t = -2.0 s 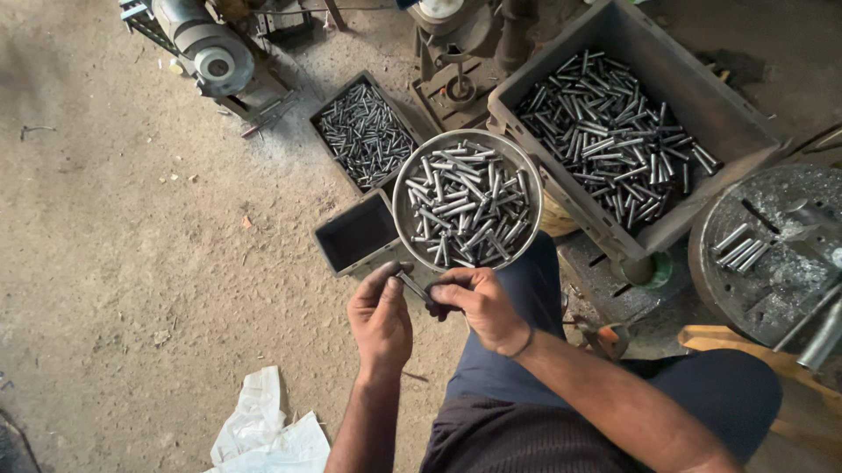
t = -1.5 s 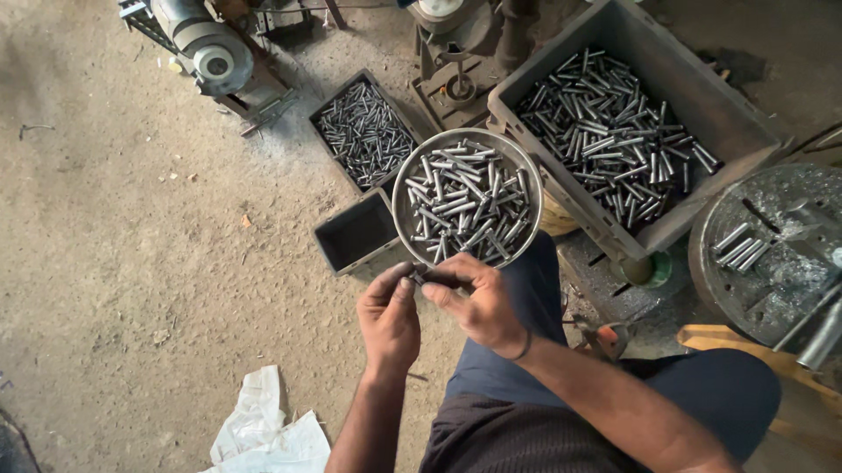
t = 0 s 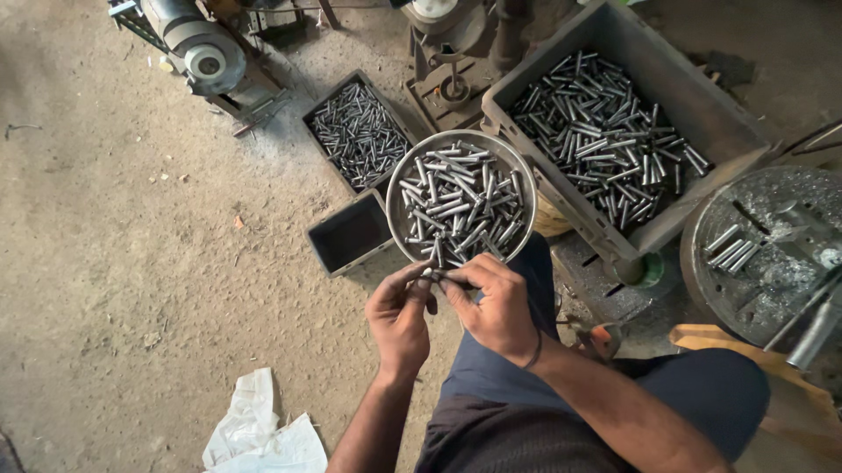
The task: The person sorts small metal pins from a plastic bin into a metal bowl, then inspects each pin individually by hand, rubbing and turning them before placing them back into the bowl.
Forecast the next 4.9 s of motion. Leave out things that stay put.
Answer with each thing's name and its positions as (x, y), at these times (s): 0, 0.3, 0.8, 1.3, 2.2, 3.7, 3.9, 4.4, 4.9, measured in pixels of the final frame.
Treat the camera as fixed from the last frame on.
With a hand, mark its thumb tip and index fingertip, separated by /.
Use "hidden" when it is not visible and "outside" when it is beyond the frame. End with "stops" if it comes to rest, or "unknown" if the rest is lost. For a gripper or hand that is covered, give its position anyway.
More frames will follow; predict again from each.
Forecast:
dark metal deburring tool: (459, 284) (466, 289) (475, 277) (469, 282) (490, 204) hidden hidden (471, 257) (467, 290)
small steel pin: hidden hidden hidden hidden hidden (473, 252) (471, 255) (443, 271) (450, 282)
left hand: (423, 282)/(424, 266) (425, 282)/(427, 270) (422, 279)/(422, 266) (430, 284)/(429, 269) (411, 269)/(406, 249) (459, 273)/(476, 289) (459, 273)/(474, 289) (427, 265)/(439, 265) (434, 279)/(440, 279)
right hand: (445, 284)/(448, 275) (448, 282)/(451, 276) (456, 275)/(452, 273) (457, 287)/(456, 276) (477, 194)/(485, 186) (489, 245)/(479, 237) (479, 247)/(472, 244) (463, 265)/(461, 261) (450, 294)/(446, 275)

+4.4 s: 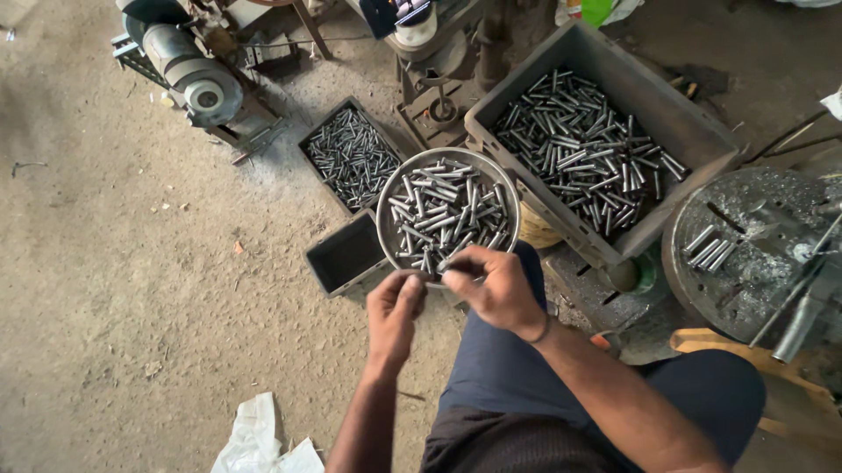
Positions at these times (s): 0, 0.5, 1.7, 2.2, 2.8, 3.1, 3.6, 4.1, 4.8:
dark metal deburring tool: (457, 268) (454, 300) (441, 305) (452, 309) (505, 219) hidden hidden hidden (505, 205)
small steel pin: (432, 284) (438, 293) (384, 292) (371, 276) (383, 299) (399, 308) (407, 310) (418, 311) hidden
small steel pin: hidden hidden hidden hidden hidden hidden (415, 295) (421, 299) (445, 278)
left hand: (416, 278)/(428, 278) (424, 291)/(430, 292) (365, 289)/(366, 297) (348, 273)/(359, 273) (372, 273)/(381, 266) (392, 276)/(399, 270) (398, 278)/(409, 266) (405, 281)/(418, 270) (441, 280)/(444, 270)
right hand: (449, 276)/(447, 273) (438, 304)/(433, 286) (434, 317)/(423, 293) (446, 314)/(446, 302) (496, 239)/(482, 226) (487, 238)/(479, 233) (484, 247)/(479, 233) (484, 247)/(471, 232) (487, 213)/(483, 190)

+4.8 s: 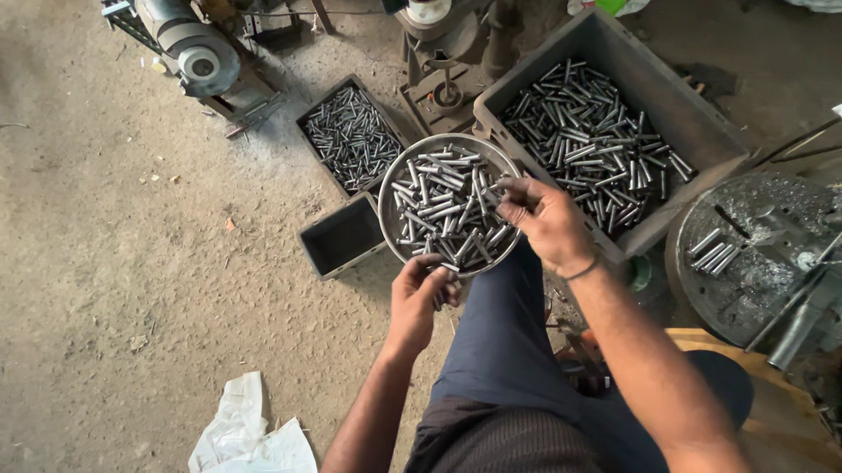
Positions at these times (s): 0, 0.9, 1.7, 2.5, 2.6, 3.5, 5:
dark metal deburring tool: (513, 196) (448, 316) (440, 309) hidden hidden hidden (477, 289)
small steel pin: (446, 267) (422, 316) (418, 310) (345, 294) (347, 290) hidden hidden
left hand: (442, 268)/(445, 258) (429, 313)/(432, 320) (420, 308)/(422, 315) (324, 291)/(329, 282) (325, 285)/(333, 274) (435, 244)/(423, 239) (444, 299)/(442, 305)
right hand: (494, 203)/(492, 179) (439, 323)/(431, 310) (428, 331)/(422, 300) (413, 315)/(404, 298) (430, 277)/(427, 266) (468, 179)/(467, 173) (458, 301)/(457, 283)

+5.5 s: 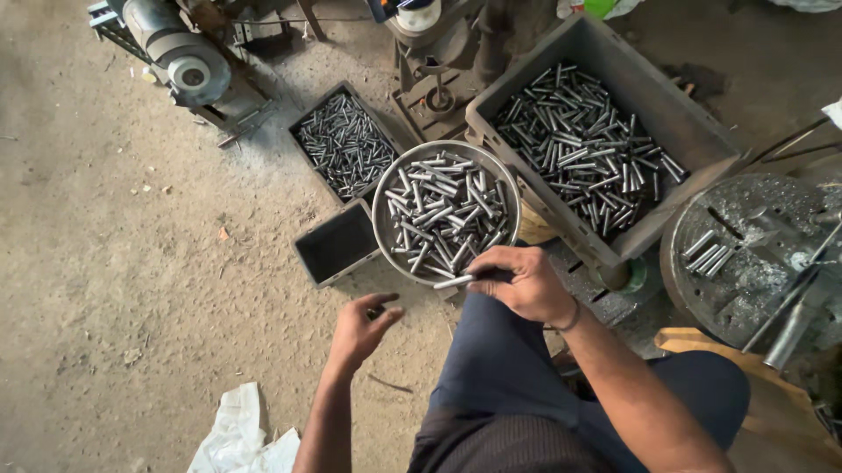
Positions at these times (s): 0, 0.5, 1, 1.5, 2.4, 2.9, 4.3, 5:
dark metal deburring tool: (495, 275) (486, 270) (492, 278) (495, 205) (534, 224) (527, 228) hidden (478, 287)
small steel pin: hidden hidden hidden hidden hidden hidden (439, 266) (438, 305)
left hand: (403, 308)/(397, 293) (447, 300)/(436, 270) (430, 317)/(431, 312) (405, 260)/(400, 231) (456, 188)/(487, 159) (413, 217)/(414, 200) (430, 261)/(438, 256) (454, 307)/(453, 291)
right hand: (472, 285)/(473, 268) (466, 285)/(465, 273) (472, 291)/(471, 280) (481, 202)/(482, 190) (515, 221)/(516, 210) (509, 224)/(509, 214) (449, 284)/(452, 277) (457, 295)/(459, 284)

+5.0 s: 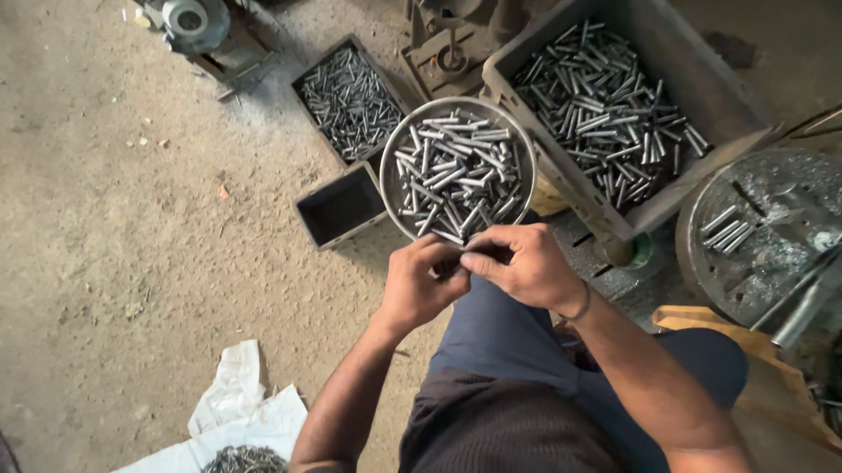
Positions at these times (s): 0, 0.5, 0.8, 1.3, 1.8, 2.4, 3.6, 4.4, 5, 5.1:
dark metal deburring tool: (489, 251) (490, 251) (498, 253) (510, 264) (509, 279) (510, 265) (529, 189) (496, 249) (500, 266) (496, 275)
small steel pin: (447, 268) (450, 266) (464, 250) (477, 273) (472, 276) (467, 272) hidden hidden hidden hidden
small steel pin: hidden hidden hidden hidden hidden hidden hidden (468, 243) (456, 262) (462, 271)
left hand: (464, 271)/(463, 255) (462, 273)/(461, 250) (467, 261)/(467, 254) (464, 282)/(464, 282) (464, 283)/(467, 279) (441, 286)/(440, 276) (394, 162)/(390, 156) (453, 239)/(454, 246) (455, 264)/(459, 255) (457, 278)/(462, 265)
right hand: (468, 258)/(470, 247) (475, 258)/(470, 242) (478, 256)/(473, 243) (494, 276)/(491, 264) (492, 285)/(485, 276) (500, 271)/(494, 264) (514, 188)/(517, 178) (481, 253)/(479, 234) (480, 271)/(480, 256) (478, 280)/(476, 267)

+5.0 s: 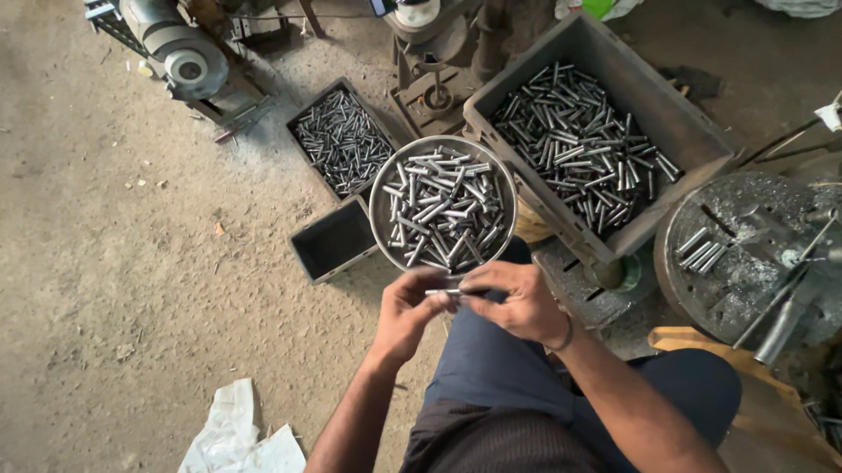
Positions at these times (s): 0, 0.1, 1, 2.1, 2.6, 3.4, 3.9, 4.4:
dark metal deburring tool: (487, 294) (483, 303) (485, 228) hidden hidden (464, 284) (467, 275) (463, 283)
small steel pin: hidden hidden hidden (411, 253) (414, 271) (422, 304) (429, 299) (429, 303)
left hand: (443, 294)/(447, 285) (447, 307)/(451, 295) (432, 236)/(431, 216) (418, 251)/(417, 239) (454, 244)/(450, 232) (437, 294)/(437, 285) (440, 290)/(441, 277) (443, 301)/(443, 284)
right hand: (468, 300)/(466, 286) (466, 309)/(463, 296) (467, 225)/(472, 217) (431, 266)/(436, 245) (446, 267)/(436, 257) (450, 293)/(449, 280) (448, 279)/(462, 278) (450, 295)/(447, 282)

